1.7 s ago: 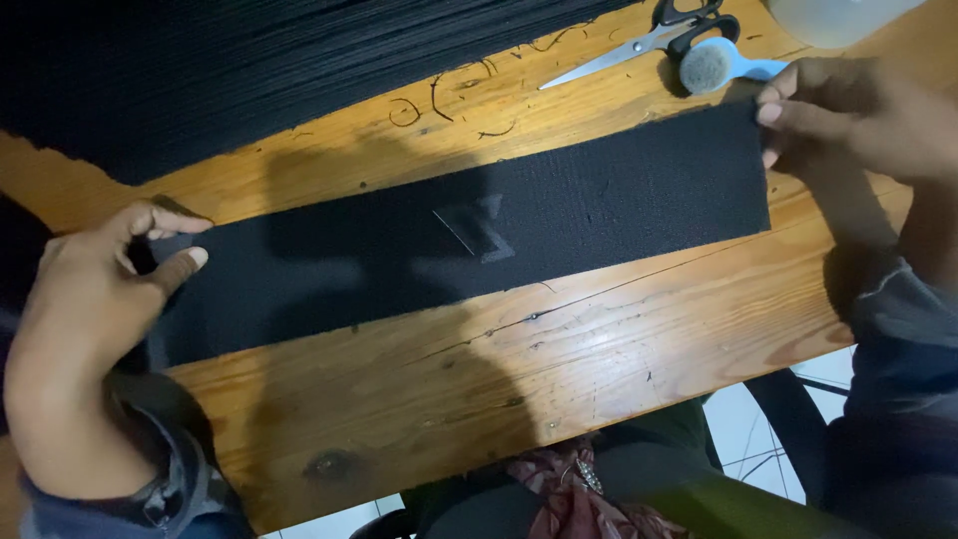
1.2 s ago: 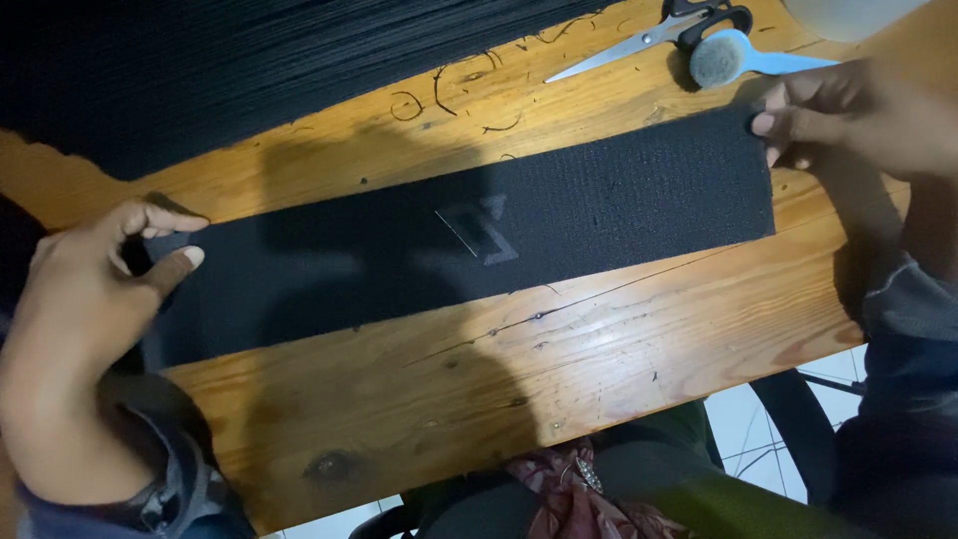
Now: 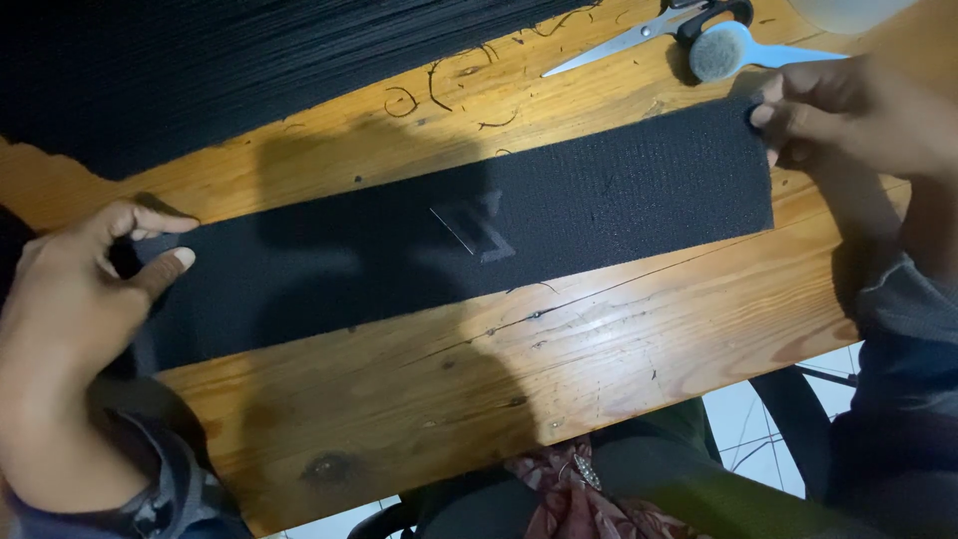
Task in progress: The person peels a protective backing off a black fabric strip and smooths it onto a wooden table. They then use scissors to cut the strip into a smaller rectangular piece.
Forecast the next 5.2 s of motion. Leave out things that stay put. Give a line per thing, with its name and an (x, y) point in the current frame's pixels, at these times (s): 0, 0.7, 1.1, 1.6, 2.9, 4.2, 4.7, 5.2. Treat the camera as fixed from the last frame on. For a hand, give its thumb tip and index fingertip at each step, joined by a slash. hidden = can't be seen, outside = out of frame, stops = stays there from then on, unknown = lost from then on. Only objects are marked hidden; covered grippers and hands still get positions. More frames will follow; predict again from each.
black fabric strip with grey logo: (464, 232) (464, 226) (466, 220) stops
clear tape roll with green core: (850, 9) (850, 9) (850, 9) outside (711, 172) stops
small light blue brush: (751, 54) (751, 54) (751, 54) (751, 54) (757, 45) (820, 29) outside outside
right hand: (760, 115)/(766, 137) (751, 102)/(761, 93) (764, 103)/(770, 65) outside (768, 85)/(764, 8) (789, 63)/(793, 45) (788, 3)/outside outside

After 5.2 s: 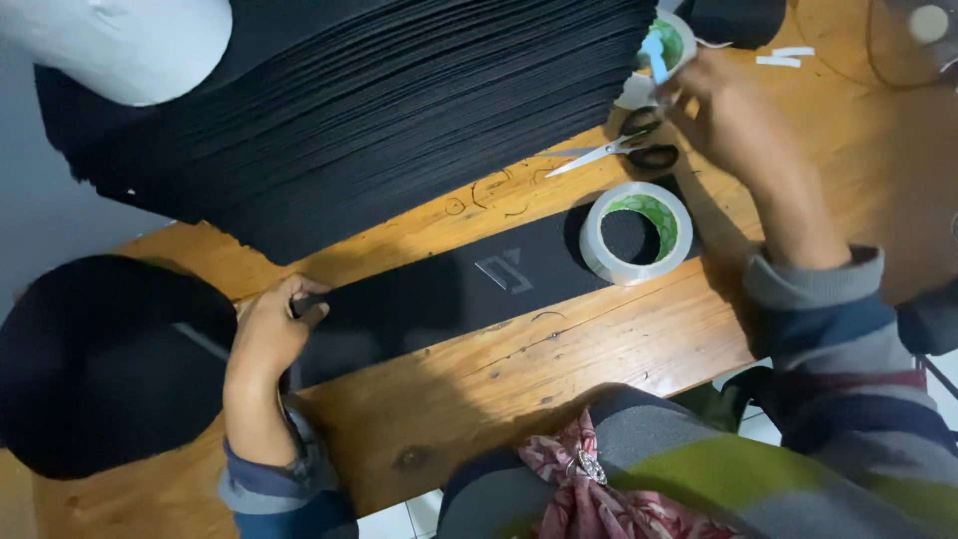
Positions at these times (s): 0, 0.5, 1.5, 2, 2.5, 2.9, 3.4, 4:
black fabric strip with grey logo: (498, 279) (497, 279) (495, 278) (496, 279) (495, 276) (496, 272) (552, 234) (631, 203)
small light blue brush: (657, 58) (679, 64) stops
black-handled scissors: (617, 147) (617, 147) (627, 147) (646, 157) (731, 218) (548, 278) (621, 222) (714, 188)
left hand: (323, 308)/(327, 289) (323, 309)/(327, 290) (320, 306)/(324, 288) (321, 306)/(326, 289) (320, 306)/(324, 287) (321, 308)/(325, 288) (390, 288)/(389, 270) (468, 256)/(466, 242)
right hand: (665, 107)/(660, 96) (681, 136)/(673, 101) (664, 161)/(652, 133) (698, 170)/(682, 144) (704, 258)/(695, 227) (584, 281)/(570, 234) (659, 222)/(645, 177) (734, 188)/(735, 144)

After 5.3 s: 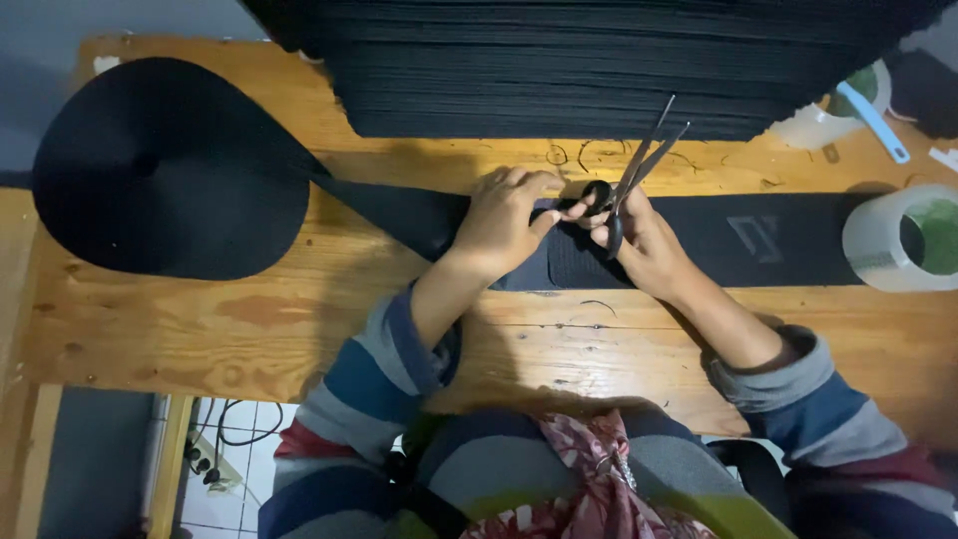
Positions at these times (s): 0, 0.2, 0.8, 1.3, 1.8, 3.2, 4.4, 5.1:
black fabric strip with grey logo: (741, 240) (742, 237) (751, 232) (754, 232) (764, 236) (766, 220) (776, 228) (770, 221)
large roll of black fabric webbing: (168, 168) (163, 167) (175, 159) (192, 149) (178, 161) (184, 164) (180, 174) (187, 168)
left hand: (552, 212)/(559, 186) (523, 187)/(536, 153) (254, 203)/(273, 123) (397, 177)/(395, 137) (492, 189)/(480, 174) (575, 207)/(553, 216) (570, 208)/(542, 223) (570, 210)/(552, 218)

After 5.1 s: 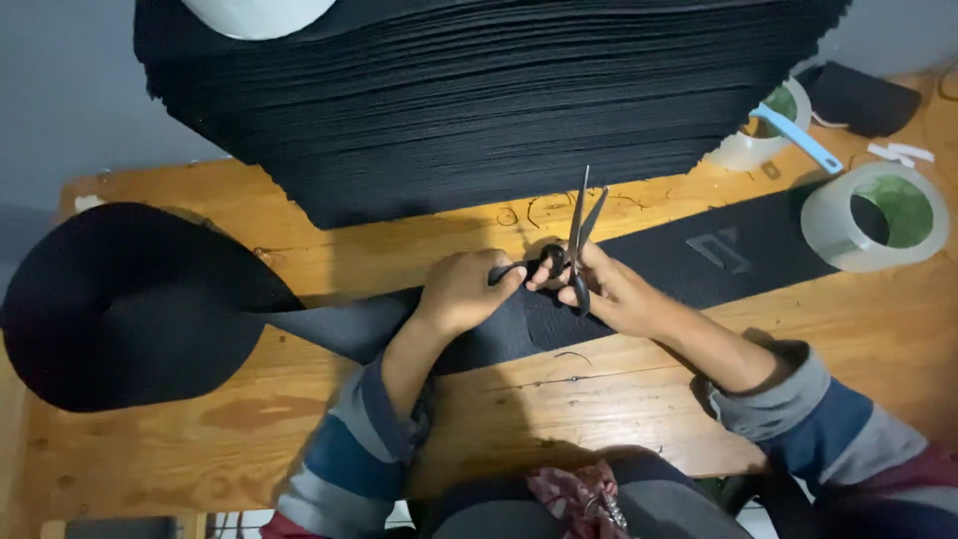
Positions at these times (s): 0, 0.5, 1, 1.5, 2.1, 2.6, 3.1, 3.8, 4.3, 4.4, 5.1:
black fabric strip with grey logo: (707, 255) (703, 257) (692, 257) (692, 261) (691, 263) (686, 265) (684, 263) (691, 257) (702, 249) stops
large roll of black fabric webbing: (135, 307) (144, 304) (143, 302) (149, 303) (166, 309) (183, 313) stops
black-handled scissors: (576, 244) (574, 245) (573, 240) (573, 241) (572, 252) (575, 303) (574, 331) (632, 231) (638, 224) (637, 223) (633, 229)
right hand: (545, 295)/(538, 259) (545, 291)/(540, 262) (548, 286)/(540, 262) (547, 288)/(540, 261) (546, 299)/(538, 269) (565, 347)/(555, 308) (582, 363)/(578, 344) (611, 268)/(607, 245) (618, 258)/(616, 235) stops

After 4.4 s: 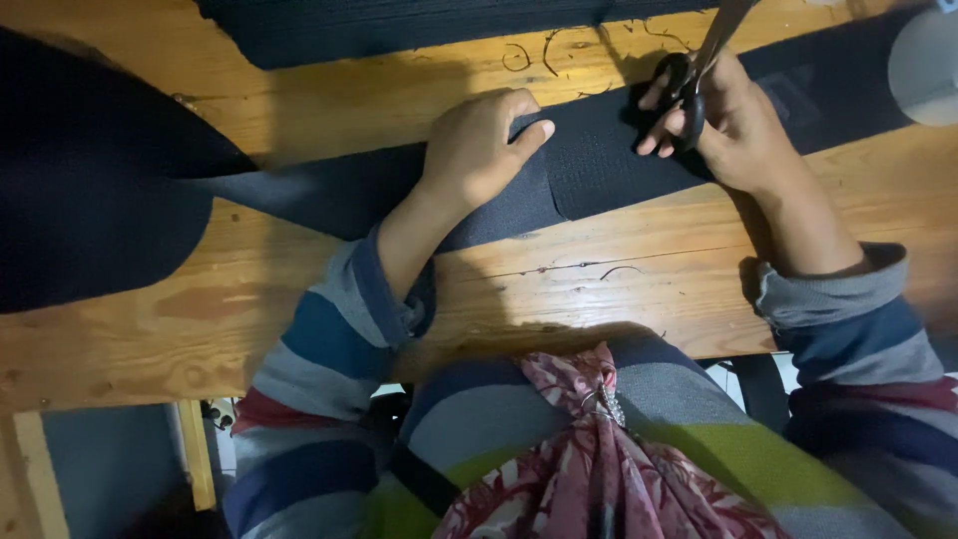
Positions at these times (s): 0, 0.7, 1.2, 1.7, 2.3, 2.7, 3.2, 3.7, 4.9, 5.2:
black fabric strip with grey logo: (778, 102) (775, 107) (777, 107) (777, 107) (761, 107) (763, 107) (760, 110) (763, 110) (765, 107) (750, 112)
large roll of black fabric webbing: (67, 172) (68, 174) (72, 174) (75, 171) (77, 175) (77, 176) (76, 177) (78, 177) (91, 175) (100, 178)
black-handled scissors: (699, 64) (690, 75) (687, 77) (690, 78) (612, 141) (615, 142) (624, 174) (608, 164) (613, 165) (609, 218)
left hand: (547, 127)/(533, 127) (545, 126)/(535, 126) (547, 128)/(534, 124) (546, 132)/(527, 131) (547, 132)/(525, 125) (545, 132)/(514, 145) (545, 132)/(529, 121) (545, 131)/(528, 128) (545, 125)/(508, 136) (542, 124)/(495, 133)
right hand: (665, 115)/(666, 82) (659, 121)/(663, 90) (655, 123)/(663, 93) (658, 125)/(663, 94) (591, 201)/(590, 168) (594, 200)/(583, 161) (604, 218)/(593, 175) (591, 215)/(577, 172) (606, 229)/(602, 203) (618, 266)/(593, 256)

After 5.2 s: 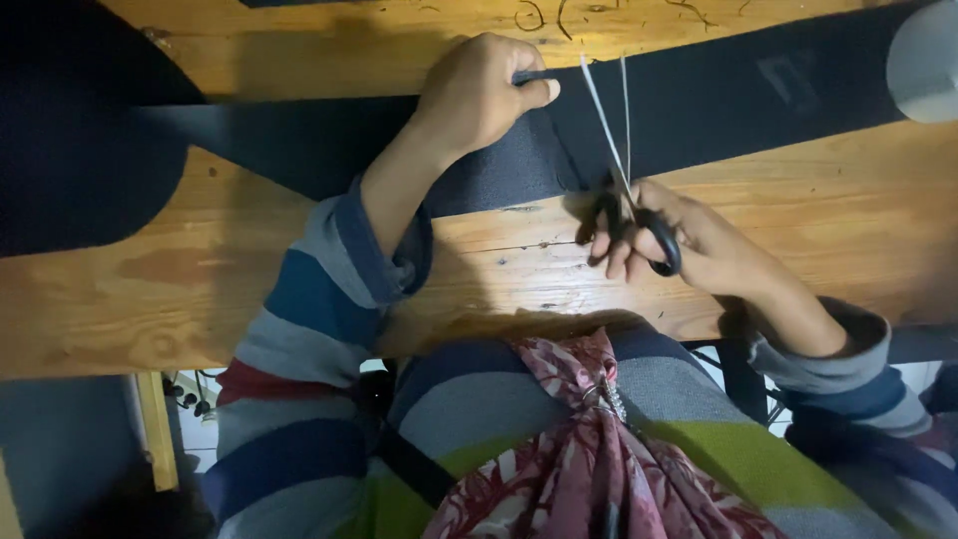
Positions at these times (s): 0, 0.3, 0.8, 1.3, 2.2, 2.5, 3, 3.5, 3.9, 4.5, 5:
large roll of black fabric webbing: (55, 112) (78, 111) (97, 118) (107, 116) (108, 124) (112, 125) (117, 133) (119, 136) (120, 135) (125, 139) (126, 141)
black-handled scissors: (626, 190) (620, 225) (632, 264) (605, 248) (580, 221) stops
left hand: (554, 90)/(505, 96) (554, 88)/(510, 99) (553, 89)/(508, 100) (558, 87)/(507, 92) (564, 84)/(521, 93) (568, 83)/(518, 88) (573, 82)/(542, 80) (573, 80)/(550, 87) (575, 79)/(524, 85) (578, 79)/(536, 93) (579, 81)/(538, 92)
right hand: (634, 240)/(604, 230) (653, 262)/(625, 309) (665, 298)/(634, 322) (630, 277)/(603, 302) (598, 242)/(561, 279) (597, 240)/(564, 277) (605, 240)/(563, 270) (599, 236)/(559, 269) (605, 237)/(562, 272) stops

